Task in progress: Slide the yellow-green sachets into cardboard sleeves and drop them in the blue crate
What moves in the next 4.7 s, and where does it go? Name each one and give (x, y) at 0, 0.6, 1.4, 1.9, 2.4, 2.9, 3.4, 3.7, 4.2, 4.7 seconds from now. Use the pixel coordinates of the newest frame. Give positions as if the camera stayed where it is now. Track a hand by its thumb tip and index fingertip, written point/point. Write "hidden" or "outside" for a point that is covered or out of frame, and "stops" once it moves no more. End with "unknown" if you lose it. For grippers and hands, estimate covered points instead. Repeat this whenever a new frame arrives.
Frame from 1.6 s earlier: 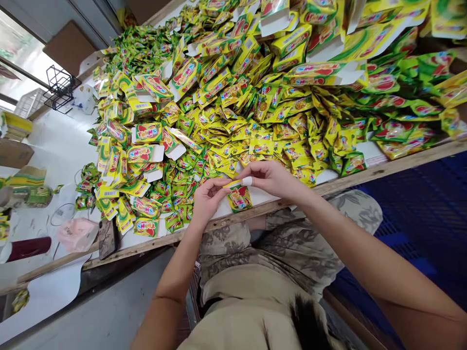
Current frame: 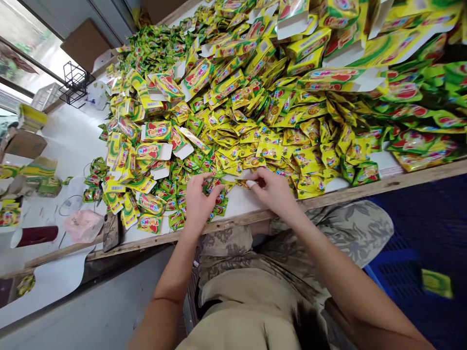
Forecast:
bunch of yellow-green sachets: (247, 179) (239, 194) (259, 185) (255, 194) (231, 187) (230, 185) (240, 189) (242, 189) (238, 183) (237, 187)
left hand: (224, 185)/(216, 175) (245, 197)/(236, 195) (230, 190)/(220, 180) (203, 180)/(206, 175) (215, 182)/(218, 174) (234, 186)/(226, 179) (231, 187)/(227, 181) (224, 187)/(221, 183) (238, 187)/(228, 182) (243, 191)/(236, 185)
right hand: (249, 184)/(246, 183) (247, 193)/(251, 194) (255, 181)/(259, 185) (245, 194)/(251, 191) (228, 191)/(234, 185) (231, 195)/(231, 188) (239, 194)/(241, 188) (246, 191)/(253, 189) (242, 186)/(249, 185) (247, 197)/(253, 186)

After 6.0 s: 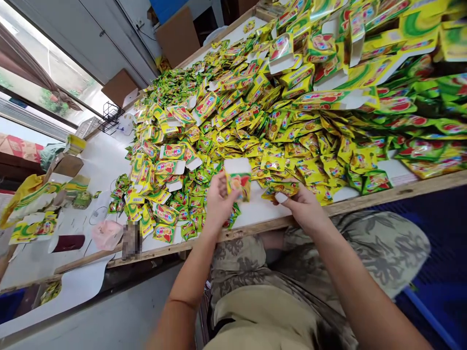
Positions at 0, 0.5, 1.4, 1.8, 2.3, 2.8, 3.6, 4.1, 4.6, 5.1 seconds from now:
yellow-green cardboard sleeve: (238, 181) (264, 206) (259, 203) (256, 203) (257, 205) (256, 202) (254, 199) (252, 200) (254, 205) (250, 205)
bunch of yellow-green sachets: (282, 191) (276, 189) (262, 184) (258, 192) hidden hidden hidden hidden hidden hidden
left hand: (241, 188)/(229, 174) (267, 211)/(259, 197) (269, 208)/(263, 197) (264, 206)/(260, 194) (267, 208)/(261, 192) (266, 209)/(260, 195) (267, 212)/(257, 199) (265, 218)/(255, 196) (248, 189)/(249, 190) (248, 195)/(251, 188)
right hand: (275, 195)/(280, 187) (282, 193)/(282, 190) (262, 187)/(258, 181) (269, 190)/(256, 197) (269, 196)/(257, 200) (268, 200)/(256, 201) (260, 199)/(261, 192) (254, 192)/(257, 187) (256, 193)/(258, 187) (254, 196)/(255, 189)

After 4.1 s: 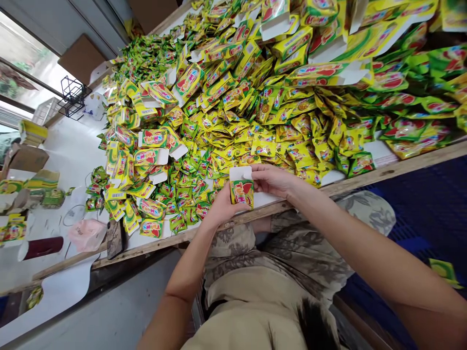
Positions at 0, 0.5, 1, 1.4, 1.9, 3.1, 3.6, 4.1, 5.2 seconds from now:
yellow-green cardboard sleeve: (242, 190) (244, 193) (240, 195) (239, 198) (239, 200) hidden hidden hidden hidden
bunch of yellow-green sachets: hidden hidden hidden hidden hidden hidden (213, 193) (235, 192) (234, 196)
left hand: (254, 206)/(245, 184) (238, 178)/(238, 178) (238, 185)/(240, 177) (230, 186)/(230, 185) (234, 188)/(231, 185) (218, 200)/(210, 189) (221, 195)/(214, 188) (227, 191)/(225, 186) (240, 201)/(238, 189)
right hand: (244, 180)/(246, 175) (246, 181)/(248, 175) (243, 185)/(245, 177) (237, 183)/(242, 182) (240, 185)/(238, 184) unknown

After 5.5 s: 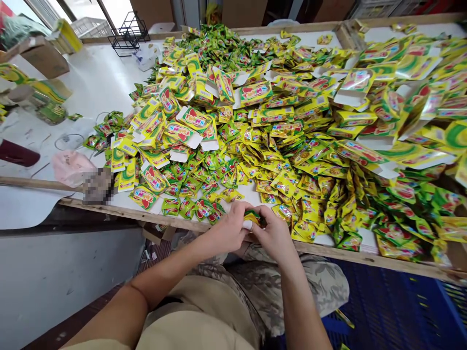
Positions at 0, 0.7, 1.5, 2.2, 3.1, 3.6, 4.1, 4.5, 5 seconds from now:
yellow-green cardboard sleeve: (182, 134) (201, 138) (253, 212) (251, 207) (249, 208) (253, 209) (252, 209) (249, 210) (247, 209)
bunch of yellow-green sachets: (252, 217) (293, 232) (276, 207) (259, 196) (257, 197) hidden hidden hidden hidden
left hand: (247, 230)/(255, 209) (203, 139)/(201, 130) (257, 223)/(258, 205) (259, 215)/(254, 202) (263, 218)/(259, 205) (263, 221)/(259, 209) (259, 218)/(255, 207) (258, 221)/(255, 208) (253, 189)/(257, 195)
right hand: (247, 220)/(248, 214) (296, 219)/(293, 218) (282, 208)/(280, 203) (273, 201)/(269, 198) (266, 209)/(253, 211) (269, 203)/(257, 203) (268, 200)/(267, 199) (251, 200)/(253, 199) (252, 194)/(256, 196)

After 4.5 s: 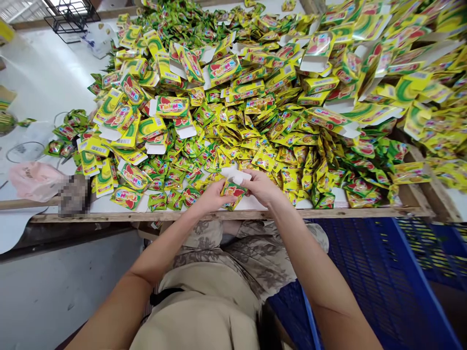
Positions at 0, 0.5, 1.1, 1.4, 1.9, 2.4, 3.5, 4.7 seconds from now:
left hand: (242, 200)/(239, 189) (232, 170)/(238, 176) (228, 181)/(226, 179) (229, 189)/(230, 186) (235, 186)/(232, 186) (230, 194)/(231, 191) (202, 202)/(202, 186) (215, 183)/(217, 181)
right hand: (232, 181)/(235, 180) (232, 175)/(237, 177) (234, 179)/(234, 179) (236, 191)/(235, 190) (237, 185)/(239, 184) (238, 195)/(234, 186) unknown

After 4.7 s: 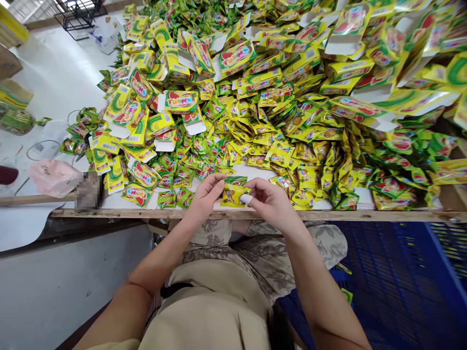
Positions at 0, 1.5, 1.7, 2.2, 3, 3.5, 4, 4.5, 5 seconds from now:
yellow-green cardboard sleeve: (193, 120) (193, 120) (193, 120) (192, 116) (242, 195) (246, 192) (248, 190) (243, 187) (241, 185)
bunch of yellow-green sachets: (235, 192) (237, 198) (243, 199) (257, 194) (284, 189) (269, 177) (259, 173) (251, 179) hidden
left hand: (226, 182)/(228, 179) (241, 195)/(234, 195) (234, 187)/(233, 190) (199, 116)/(208, 103) (256, 213)/(247, 188) (250, 204)/(246, 183) (253, 204)/(250, 183) (251, 198)/(242, 179) (252, 190)/(241, 179)
right hand: (240, 196)/(244, 192) (234, 203)/(234, 183) (238, 201)/(237, 194) (254, 194)/(257, 189) (279, 187)/(283, 182) (271, 183)/(265, 176) (265, 170)/(264, 163) (258, 179)/(252, 175) (256, 178)/(247, 175)

